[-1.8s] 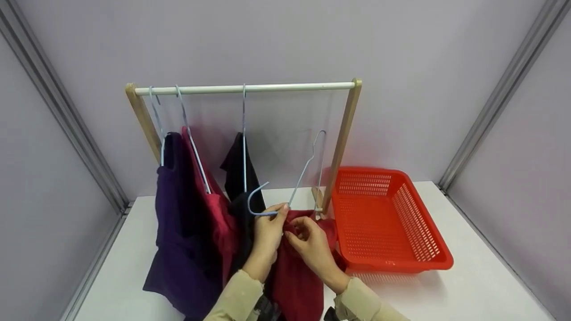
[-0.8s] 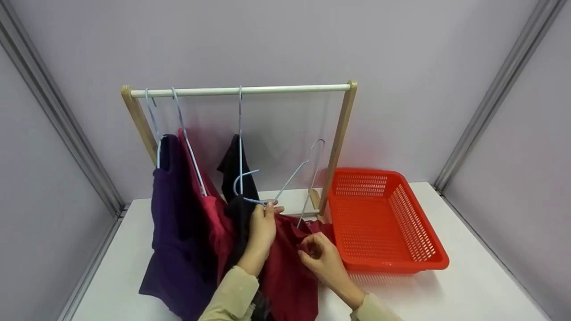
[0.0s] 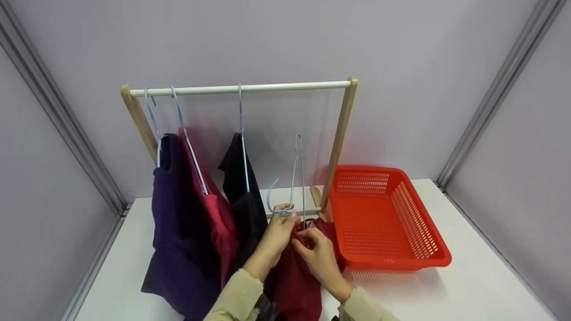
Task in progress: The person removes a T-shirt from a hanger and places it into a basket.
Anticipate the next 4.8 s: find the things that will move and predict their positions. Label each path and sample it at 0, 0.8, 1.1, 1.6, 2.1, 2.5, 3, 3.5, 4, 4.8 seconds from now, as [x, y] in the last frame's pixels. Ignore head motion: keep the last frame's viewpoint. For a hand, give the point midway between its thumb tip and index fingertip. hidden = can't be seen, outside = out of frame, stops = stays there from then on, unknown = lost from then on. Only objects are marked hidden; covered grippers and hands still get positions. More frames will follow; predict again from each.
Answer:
dark red T-shirt: [297, 281] [300, 283] [299, 284] [301, 281] [303, 280] [307, 275] [309, 272] [305, 271] [307, 270] [311, 268]
light blue wire hanger: [292, 203] [287, 205] [286, 206] [286, 209] [277, 205] [277, 206] [274, 202] [284, 199] [307, 189] [314, 143]
left hand: [297, 211] [294, 214] [290, 213] [290, 208] [281, 200] [279, 201] [275, 198] [288, 197] [309, 189] [317, 145]
right hand: [293, 237] [300, 259] [300, 263] [306, 272] [311, 286] [318, 291] [327, 279] [312, 250] unknown

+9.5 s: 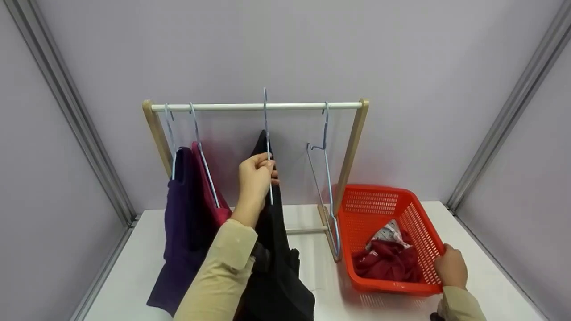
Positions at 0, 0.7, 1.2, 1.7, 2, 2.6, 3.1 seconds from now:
black T-shirt: [278, 250] [289, 234] [285, 240] [280, 242] [279, 244] [277, 247] [279, 250]
light blue wire hanger: [269, 152] [276, 153] [269, 170] [253, 180] [252, 183] [248, 188] [246, 198]
left hand: [273, 158] [274, 169] [271, 185] [256, 182] [253, 186] [252, 190] [250, 195]
right hand: [441, 250] [440, 250] [441, 250] [440, 249] [440, 249] [430, 236] [353, 217]

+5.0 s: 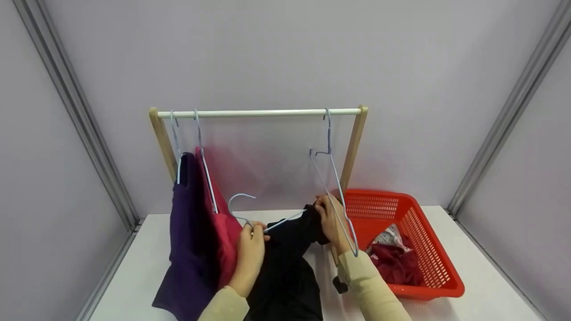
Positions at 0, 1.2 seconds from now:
right hand: [317, 203] [357, 200]

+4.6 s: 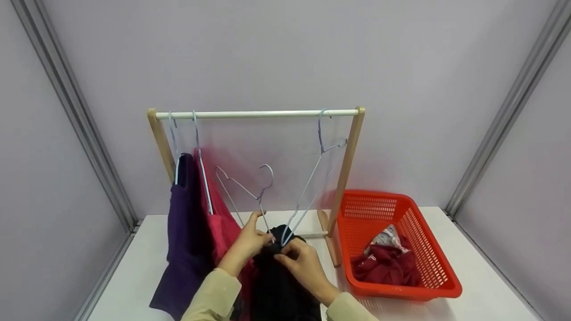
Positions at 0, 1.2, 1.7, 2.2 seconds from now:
light blue wire hanger: [260, 203] [243, 192] [250, 186] hidden
left hand: [269, 221] [249, 210] [250, 204] unknown
right hand: [279, 254] [292, 274] [296, 286] unknown

